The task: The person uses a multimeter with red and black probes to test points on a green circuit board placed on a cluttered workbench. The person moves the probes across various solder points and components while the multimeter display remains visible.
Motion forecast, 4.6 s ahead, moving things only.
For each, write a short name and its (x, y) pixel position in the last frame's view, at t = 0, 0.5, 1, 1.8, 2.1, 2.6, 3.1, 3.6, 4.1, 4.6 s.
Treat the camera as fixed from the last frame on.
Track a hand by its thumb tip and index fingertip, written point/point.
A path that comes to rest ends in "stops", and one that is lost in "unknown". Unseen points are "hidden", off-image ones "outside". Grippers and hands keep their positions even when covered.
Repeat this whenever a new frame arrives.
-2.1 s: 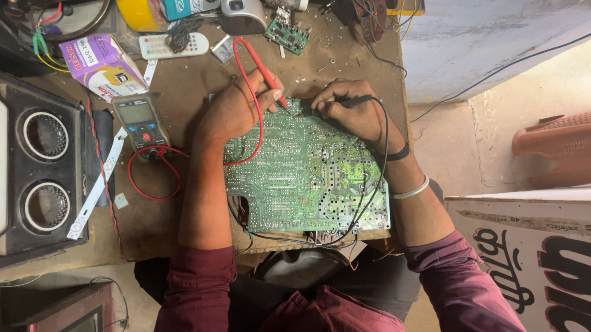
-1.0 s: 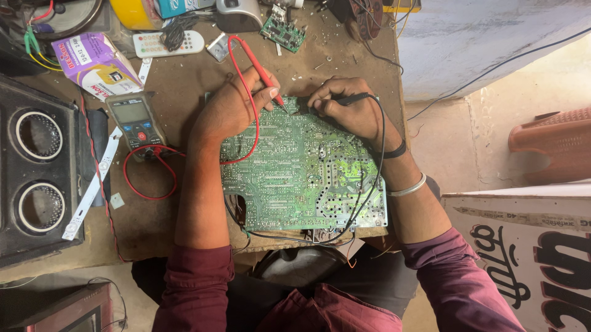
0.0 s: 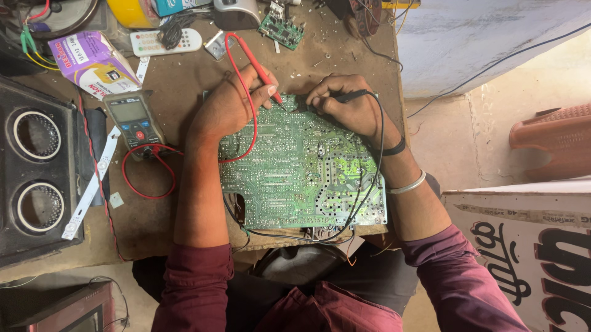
left hand: (273, 87)/(272, 84) (274, 85)/(271, 83) (275, 85)/(273, 83) (274, 86)/(271, 85) (274, 86)/(270, 85) (272, 86)/(269, 84) (272, 85)/(269, 85) (272, 86)/(269, 84) (272, 85)/(268, 82) (279, 98)/(279, 89)

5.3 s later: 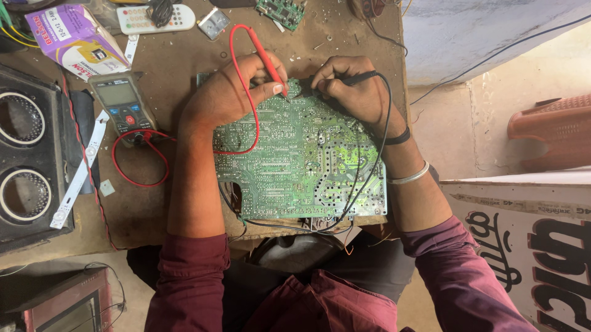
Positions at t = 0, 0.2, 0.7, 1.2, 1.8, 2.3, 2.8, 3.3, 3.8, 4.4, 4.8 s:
left hand: (279, 90)/(283, 80) (280, 91)/(283, 82) (279, 90)/(281, 80) (279, 86)/(279, 77) (278, 84)/(278, 75) stops

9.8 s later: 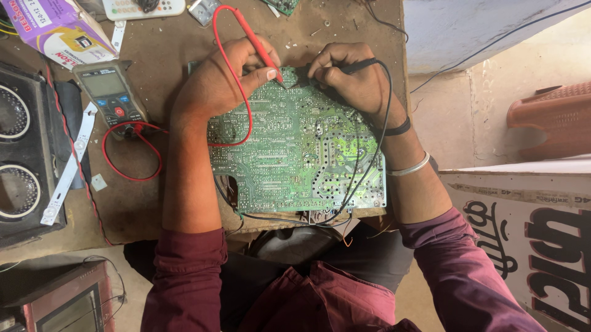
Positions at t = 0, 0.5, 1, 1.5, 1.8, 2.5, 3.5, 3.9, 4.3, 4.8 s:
left hand: (274, 73)/(274, 63) (273, 74)/(274, 62) (274, 72)/(274, 62) (274, 73)/(275, 62) (274, 74)/(277, 64) (275, 75)/(278, 65) (273, 75)/(276, 64) (273, 76)/(276, 65) (277, 80)/(280, 69) (278, 80)/(283, 72)

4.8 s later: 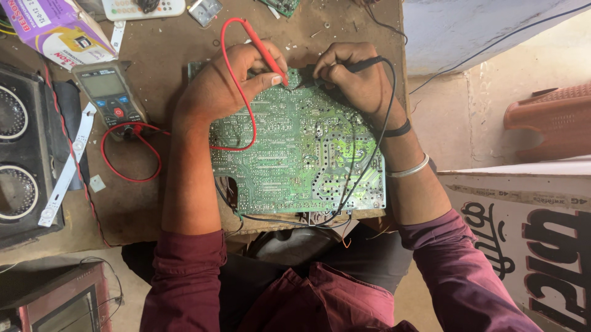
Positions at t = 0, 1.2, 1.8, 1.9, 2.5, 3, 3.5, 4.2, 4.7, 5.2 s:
red multimeter probe: (269, 58) (272, 60) (273, 63) (273, 63) (273, 63) (273, 65) (275, 70) stops
black multimeter probe: (346, 69) (352, 67) (351, 67) (350, 67) (350, 68) (354, 68) (354, 68) (354, 68) (355, 67) (359, 60)
left hand: (280, 82)/(285, 73) (282, 79)/(290, 68) (282, 85)/(290, 78) (282, 85)/(293, 77) (286, 84)/(294, 77) (283, 87)/(292, 79) (286, 88)/(295, 77) stops
right hand: (334, 72)/(320, 75) (337, 69)/(323, 74) (336, 69)/(323, 75) (336, 69)/(322, 75) (334, 72)/(322, 79) (341, 66)/(326, 74) (339, 68)/(326, 74) (338, 71)/(327, 77) (341, 66)/(328, 74) (340, 52)/(324, 50)

